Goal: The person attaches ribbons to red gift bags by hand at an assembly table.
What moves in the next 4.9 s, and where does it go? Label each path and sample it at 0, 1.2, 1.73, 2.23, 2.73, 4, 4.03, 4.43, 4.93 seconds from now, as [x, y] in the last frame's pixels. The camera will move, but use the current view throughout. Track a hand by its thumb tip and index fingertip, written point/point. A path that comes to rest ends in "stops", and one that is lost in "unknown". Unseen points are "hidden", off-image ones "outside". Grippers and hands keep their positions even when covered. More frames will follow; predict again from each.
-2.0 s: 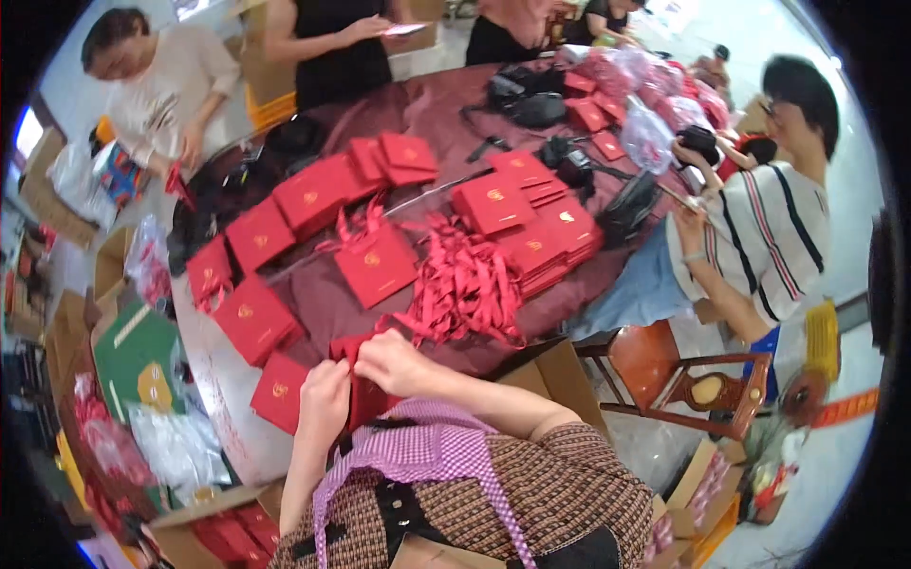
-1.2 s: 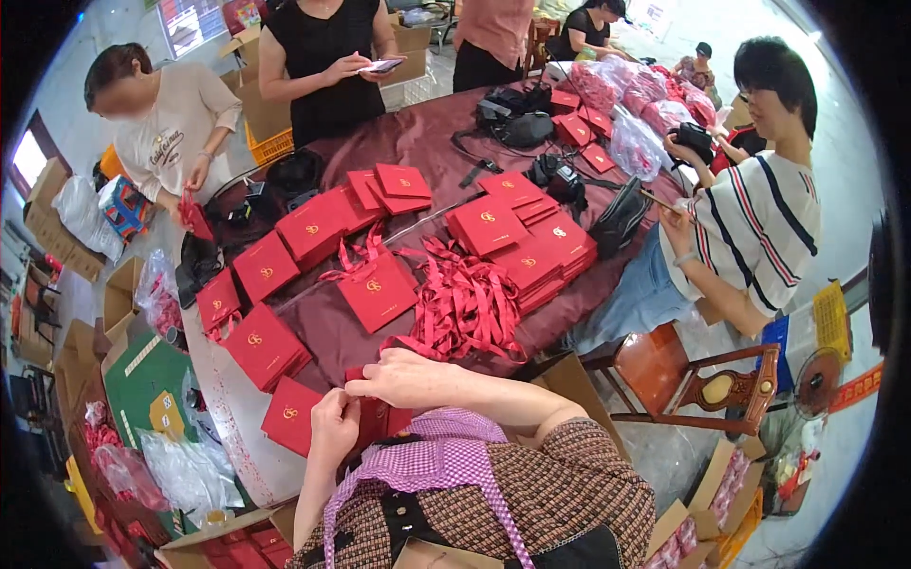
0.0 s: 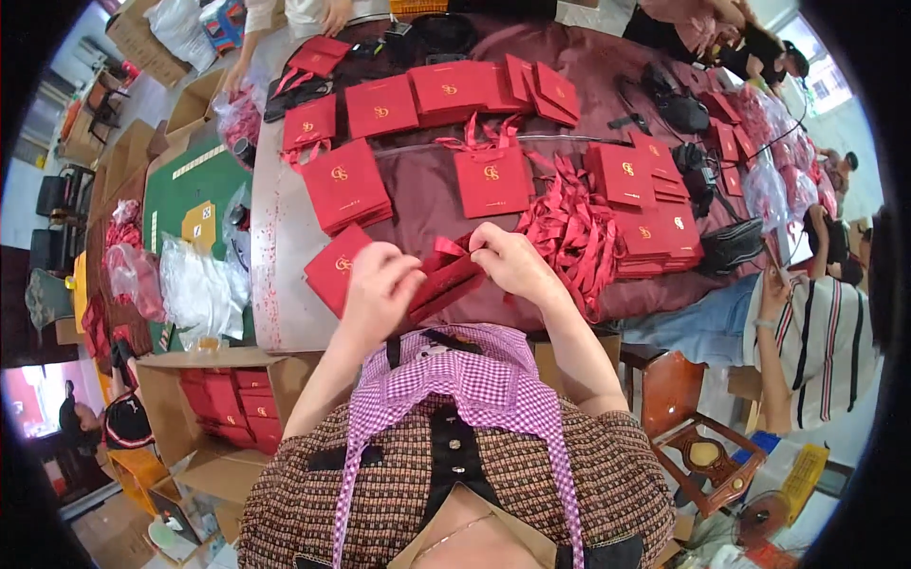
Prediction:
red gift bag with gold logo: [446, 282] [450, 265] [454, 254] stops
left hand: [413, 274]/[410, 263] [415, 266]/[413, 269] [415, 268]/[423, 267] [422, 271]/[425, 265] [424, 274]/[426, 268] [422, 283]/[420, 276] [422, 283]/[420, 276] [427, 285]/[430, 275] [436, 286]/[441, 274]
right hand: [478, 254]/[478, 246] [491, 267]/[481, 258] [448, 287]/[448, 281] [444, 284]/[450, 282] [442, 285]/[448, 282] [445, 286]/[450, 287] [444, 286]/[450, 288] [448, 287]/[455, 283] [453, 286]/[459, 284]

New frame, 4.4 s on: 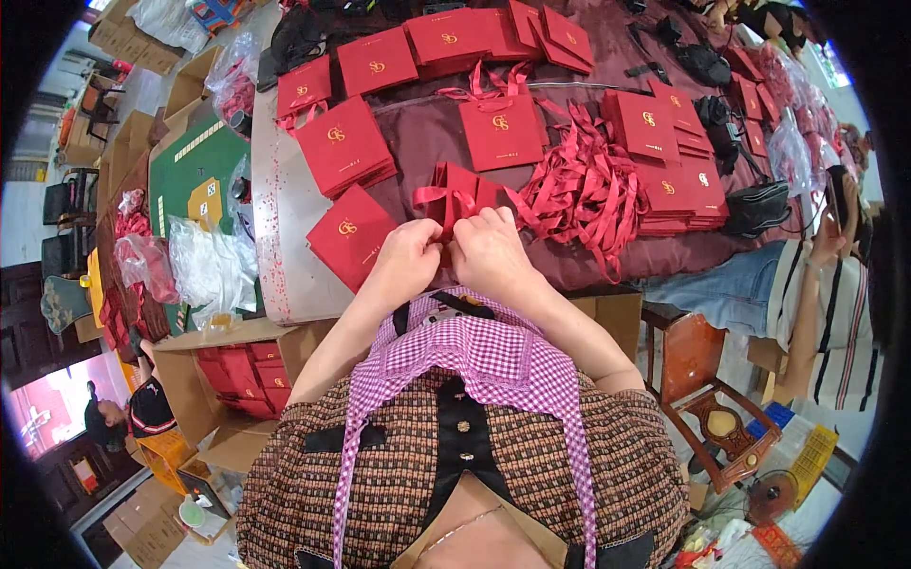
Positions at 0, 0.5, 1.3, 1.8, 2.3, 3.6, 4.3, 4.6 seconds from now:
red gift bag with gold logo: [461, 211] [462, 212] [467, 260] [464, 254] [461, 248] [463, 245] [462, 232] [435, 231]
red satin ribbon: [453, 199] [453, 199] [450, 222] [427, 222] [438, 212] [441, 212] [436, 177] [396, 184]
left hand: [434, 246]/[436, 234] [443, 247]/[448, 234] [438, 252]/[444, 248] [394, 194]/[403, 200] [401, 183]/[410, 182] [446, 227]/[451, 216] [429, 217]/[429, 208] [398, 207]/[394, 200]
right hand: [456, 248]/[464, 242] [462, 246]/[468, 244] [475, 251]/[474, 244] [472, 241]/[473, 234] [463, 244]/[469, 228] [468, 241]/[467, 232] [489, 175]/[484, 170] [494, 200]/[480, 191]

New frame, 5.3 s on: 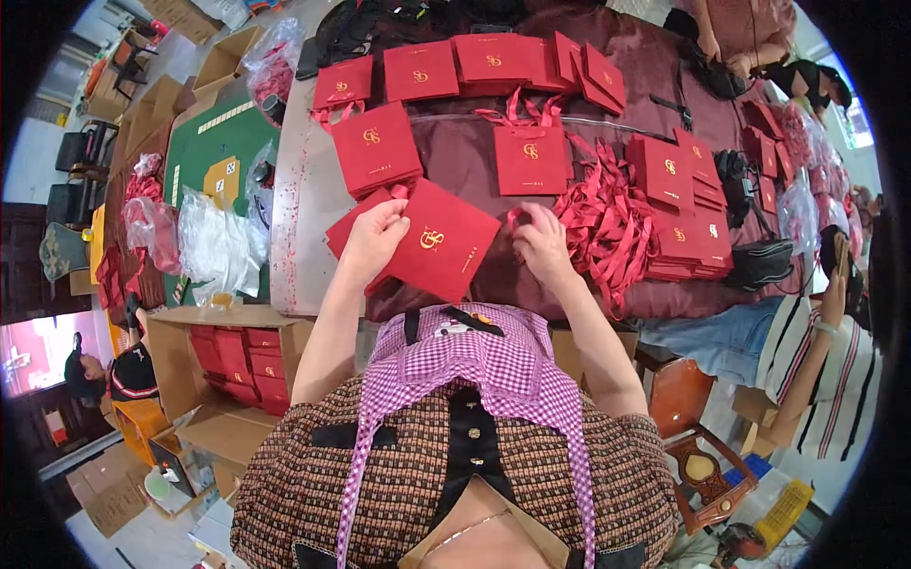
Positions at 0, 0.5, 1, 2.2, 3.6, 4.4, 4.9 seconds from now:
red gift bag with gold logo: [438, 239] [450, 251] [454, 256] [460, 265] [466, 268] [475, 269] [476, 278]
red satin ribbon: [400, 192] [419, 199] [421, 206] [426, 211] [431, 218] [438, 213] [440, 221]
red satin ribbon: [515, 218] [459, 229] [458, 230] [461, 232] [463, 236] [500, 222] [494, 233]
left hand: [407, 220]/[409, 207] [430, 232]/[431, 224] [436, 241]/[442, 227] [444, 243]/[448, 226] [450, 250]/[454, 232] [447, 246]/[455, 231] [451, 251]/[461, 238]
right hand: [520, 242]/[523, 235] [463, 234]/[467, 226] [465, 234]/[469, 229] [474, 235]/[478, 234] [471, 248]/[479, 244] [506, 223]/[510, 221] [501, 237]/[506, 234]

